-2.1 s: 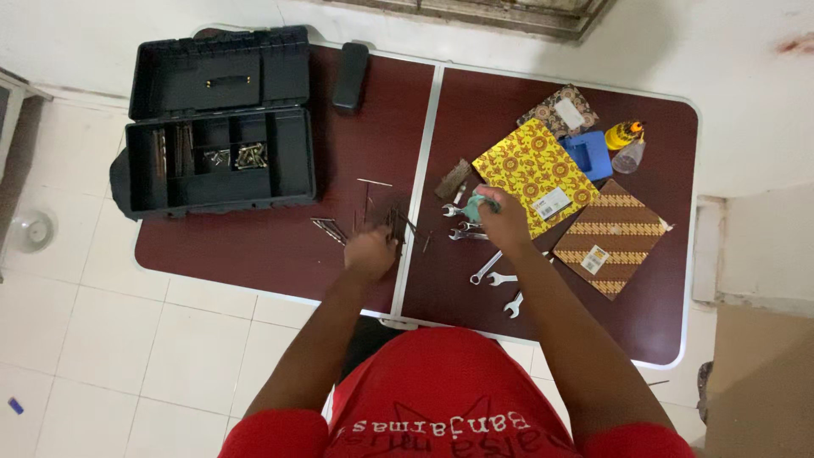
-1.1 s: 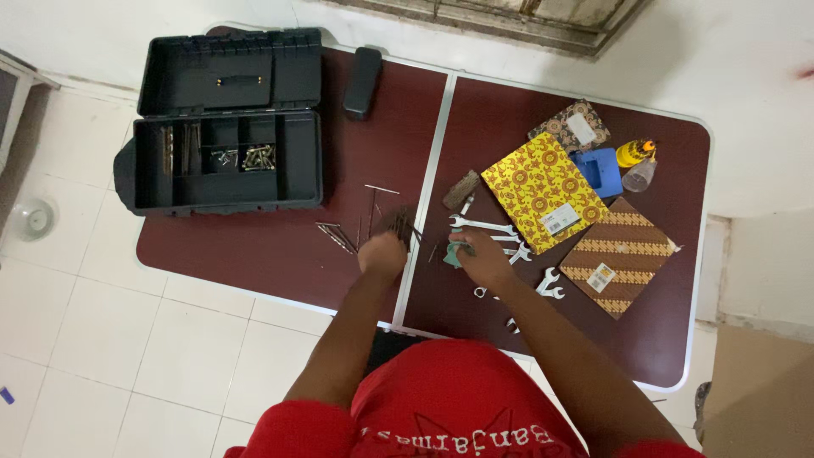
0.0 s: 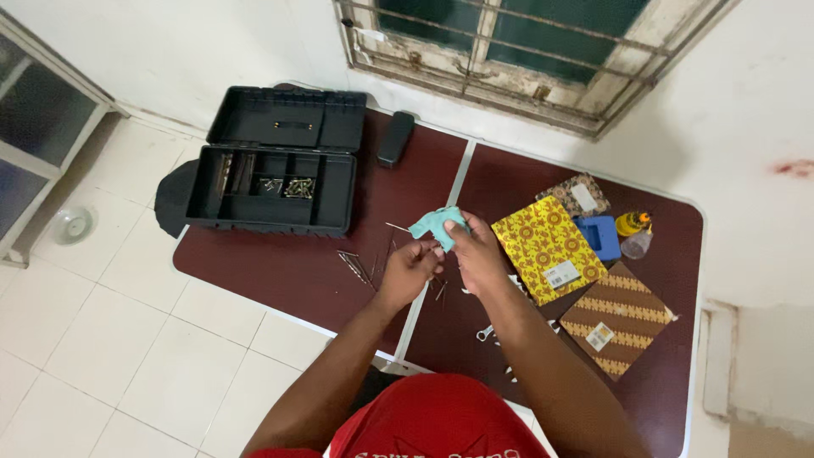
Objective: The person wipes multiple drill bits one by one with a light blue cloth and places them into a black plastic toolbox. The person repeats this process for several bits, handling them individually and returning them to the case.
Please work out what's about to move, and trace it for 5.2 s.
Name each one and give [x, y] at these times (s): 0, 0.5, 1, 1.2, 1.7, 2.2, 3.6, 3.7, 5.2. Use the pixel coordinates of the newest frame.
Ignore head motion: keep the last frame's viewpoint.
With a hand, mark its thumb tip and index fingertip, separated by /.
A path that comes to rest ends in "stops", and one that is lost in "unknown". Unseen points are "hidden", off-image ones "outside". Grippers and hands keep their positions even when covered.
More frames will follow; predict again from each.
light blue cloth: [438, 226] [412, 210] [336, 190] [316, 196] [339, 210] [350, 208] [356, 162] [346, 164] [335, 183]
dark metal drill bit: [434, 246] [410, 228] [333, 213] [317, 209] [335, 187] [333, 177] [332, 162] [331, 165] [338, 168]
left hand: [435, 253]/[441, 249] [409, 242]/[409, 239] [334, 224]/[338, 216] [321, 221]/[323, 216] [332, 181]/[341, 172] [315, 156]/[324, 153] [328, 171]/[328, 161] [329, 174]/[329, 165] [332, 159]/[336, 154]
right hand: [448, 221]/[444, 213] [427, 203]/[422, 192] [345, 181]/[342, 174] [320, 193]/[321, 182] [335, 202]/[336, 193] [348, 201]/[347, 196] [357, 163]/[360, 144] [344, 166]/[346, 147] [327, 177]/[334, 153]

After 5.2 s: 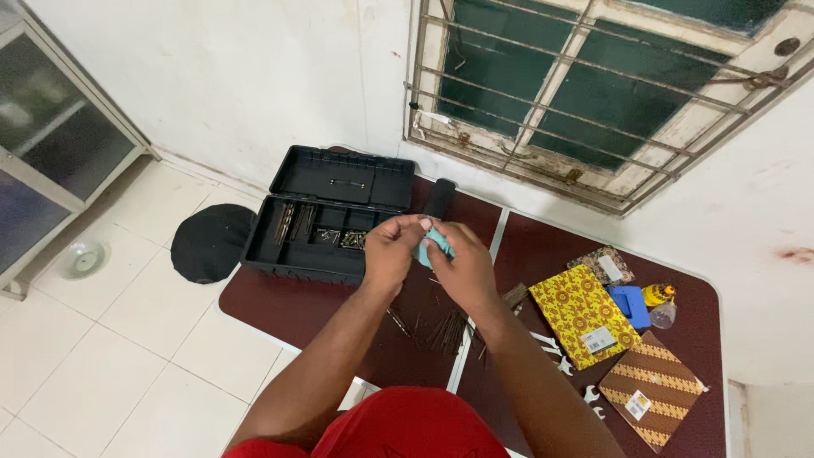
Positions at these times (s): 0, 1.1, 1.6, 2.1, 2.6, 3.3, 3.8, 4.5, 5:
light blue cloth: [431, 247] [432, 265] [451, 243] [422, 263] [422, 272] [423, 247] [403, 249] [326, 256] [304, 259]
dark metal drill bit: [427, 233] [410, 237] [421, 254] [414, 246] [407, 241] [416, 257] [399, 264] [277, 230] [280, 223]
left hand: [424, 225]/[426, 221] [392, 216]/[399, 214] [409, 232]/[415, 229] [409, 229]/[411, 227] [407, 241]/[412, 238] [420, 267]/[417, 269] [401, 271]/[401, 269] [275, 237]/[273, 236] [267, 238]/[271, 241]
right hand: [426, 242]/[432, 221] [438, 244]/[431, 233] [474, 231]/[465, 223] [418, 267]/[419, 246] [424, 273]/[419, 261] [427, 246]/[433, 221] [409, 245]/[410, 229] [324, 249]/[331, 240] [301, 252]/[312, 245]

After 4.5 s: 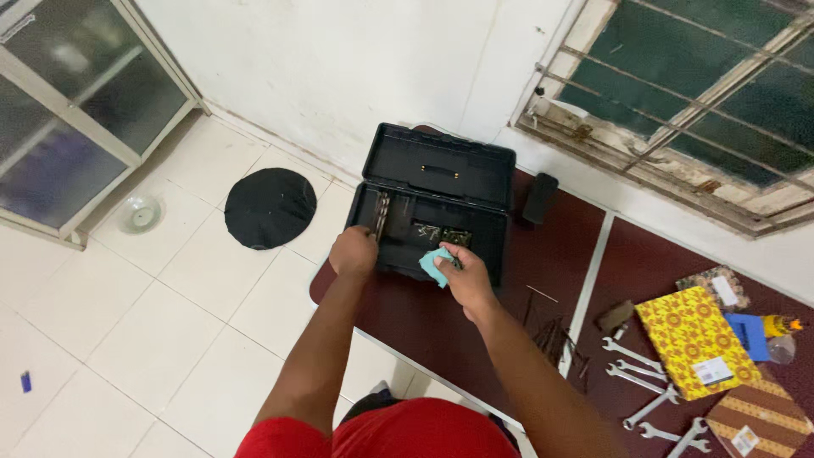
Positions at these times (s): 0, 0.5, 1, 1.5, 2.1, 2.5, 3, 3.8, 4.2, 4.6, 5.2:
light blue cloth: [435, 265] [406, 263] [402, 259] [445, 271] [551, 318] [591, 339] [598, 361] [592, 366] [583, 339] [637, 313] [680, 309]
long dark metal drill bit: [528, 309] [528, 309] [528, 309] [528, 309] [528, 309] [528, 309] [528, 309] [524, 344] [571, 346] [610, 333] [632, 318]
left hand: [373, 235]/[367, 232] [355, 230]/[356, 233] [357, 232]/[366, 222] [386, 225]/[381, 212] [499, 288]/[498, 270] [520, 330]/[516, 316] [522, 347]/[511, 343] [518, 340]/[511, 338] [571, 354]/[574, 353] [595, 351]/[598, 345] [611, 340]/[614, 333]
right hand: [437, 258]/[438, 245] [406, 257]/[412, 246] [402, 251]/[407, 241] [447, 264]/[452, 254] [560, 316]/[565, 305] [599, 335]/[599, 324] [604, 357]/[602, 346] [600, 360]/[594, 349] [589, 336]/[585, 321] [653, 313]/[647, 295] [729, 312]/[695, 288]

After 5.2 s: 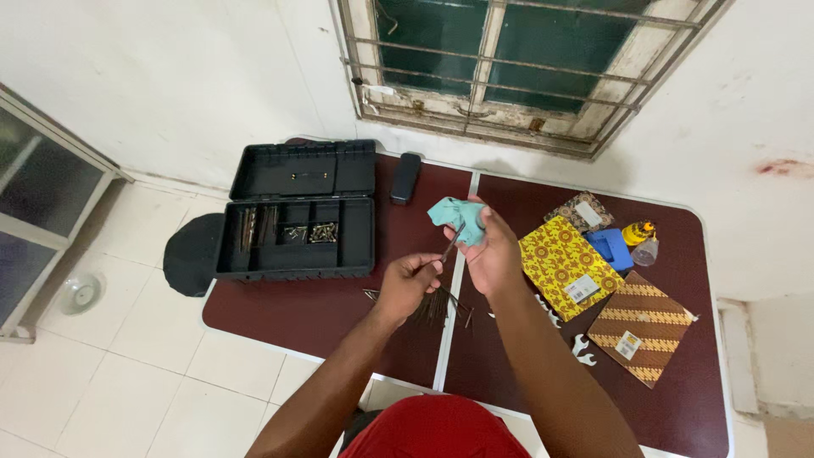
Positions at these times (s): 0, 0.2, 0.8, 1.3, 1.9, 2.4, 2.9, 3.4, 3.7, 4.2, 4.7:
light blue cloth: [458, 219] [433, 225] [406, 216] [396, 206] [400, 226] [406, 219] [412, 221] [414, 212] [415, 208] [421, 207] [432, 204]
long dark metal drill bit: [452, 243] [439, 231] [418, 206] [404, 194] [389, 194] [390, 191] [397, 189] [390, 183] [394, 183] [390, 182] [378, 175]
left hand: [436, 266]/[443, 261] [428, 256]/[436, 251] [405, 242]/[405, 235] [395, 237]/[393, 229] [381, 183]/[385, 178] [379, 175]/[369, 180] [384, 182]/[388, 173] [378, 173]/[372, 173] [377, 169]/[368, 173] [384, 180]/[388, 171] [372, 168]/[375, 168]
right hand: [486, 209]/[470, 199] [451, 219]/[445, 205] [419, 208]/[417, 191] [407, 200]/[406, 182] [406, 218]/[398, 206] [404, 221]/[397, 200] [414, 218]/[407, 200] [413, 215]/[408, 193] [413, 212]/[410, 188] [420, 209]/[418, 187] [432, 206]/[430, 183]

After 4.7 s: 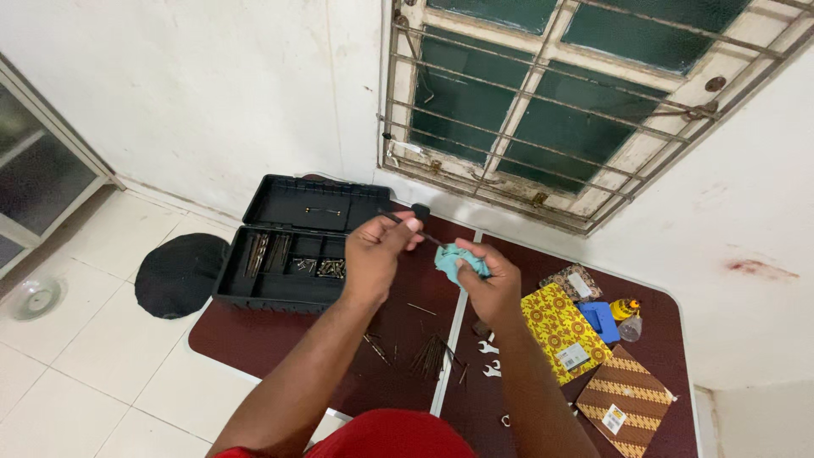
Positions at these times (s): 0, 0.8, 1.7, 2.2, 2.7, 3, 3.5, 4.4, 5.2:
light blue cloth: [458, 262] [452, 263] [479, 243] [465, 249] [463, 254] [465, 253] [466, 254] [465, 255] [474, 247]
long dark metal drill bit: [413, 229] [427, 241] [460, 258] [460, 259] [464, 252] stops
left hand: [413, 223]/[415, 224] [429, 244]/[435, 231] [452, 276]/[460, 260] [448, 273]/[457, 276] [452, 278]/[458, 276] [451, 277]/[450, 268] [452, 276]/[456, 272] [444, 276]/[453, 276] [448, 278]/[443, 266]
right hand: [458, 264]/[459, 243] [466, 258]/[463, 238] [494, 244]/[495, 220] [483, 244]/[477, 223] [474, 252]/[472, 230] [478, 251]/[478, 229] [476, 252]/[477, 229] [474, 253]/[476, 229] [485, 243]/[484, 221]

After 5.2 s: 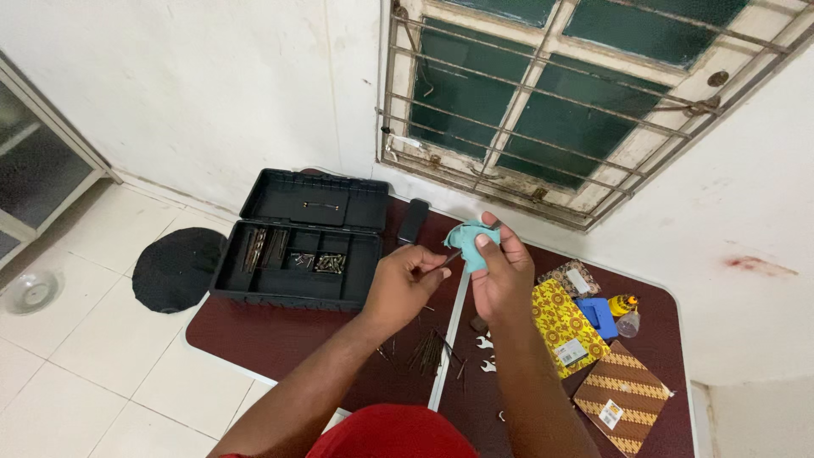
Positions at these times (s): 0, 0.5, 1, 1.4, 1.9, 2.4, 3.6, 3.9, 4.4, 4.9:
light blue cloth: [472, 243] [468, 252] [412, 256] [348, 268] [285, 285] [256, 281] [387, 252] [402, 262] [399, 273] [419, 270]
long dark metal drill bit: [466, 248] [461, 262] [415, 253] [350, 256] [263, 270] [260, 286] [383, 270] [408, 254] [399, 250] [399, 241]
left hand: [445, 274]/[441, 262] [440, 280]/[449, 282] [401, 280]/[402, 276] [342, 285]/[344, 281] [258, 293]/[258, 293] [259, 298]/[269, 299] [383, 288]/[376, 284] [405, 281]/[405, 277] [392, 250]/[397, 240] [392, 233]/[395, 232]
right hand: [482, 240]/[482, 218] [483, 244]/[477, 223] [419, 248]/[418, 233] [349, 261]/[347, 249] [282, 277]/[283, 264] [261, 269]/[261, 263] [397, 242]/[397, 231] [409, 252]/[408, 239] [396, 266]/[405, 231] [420, 263]/[417, 243]

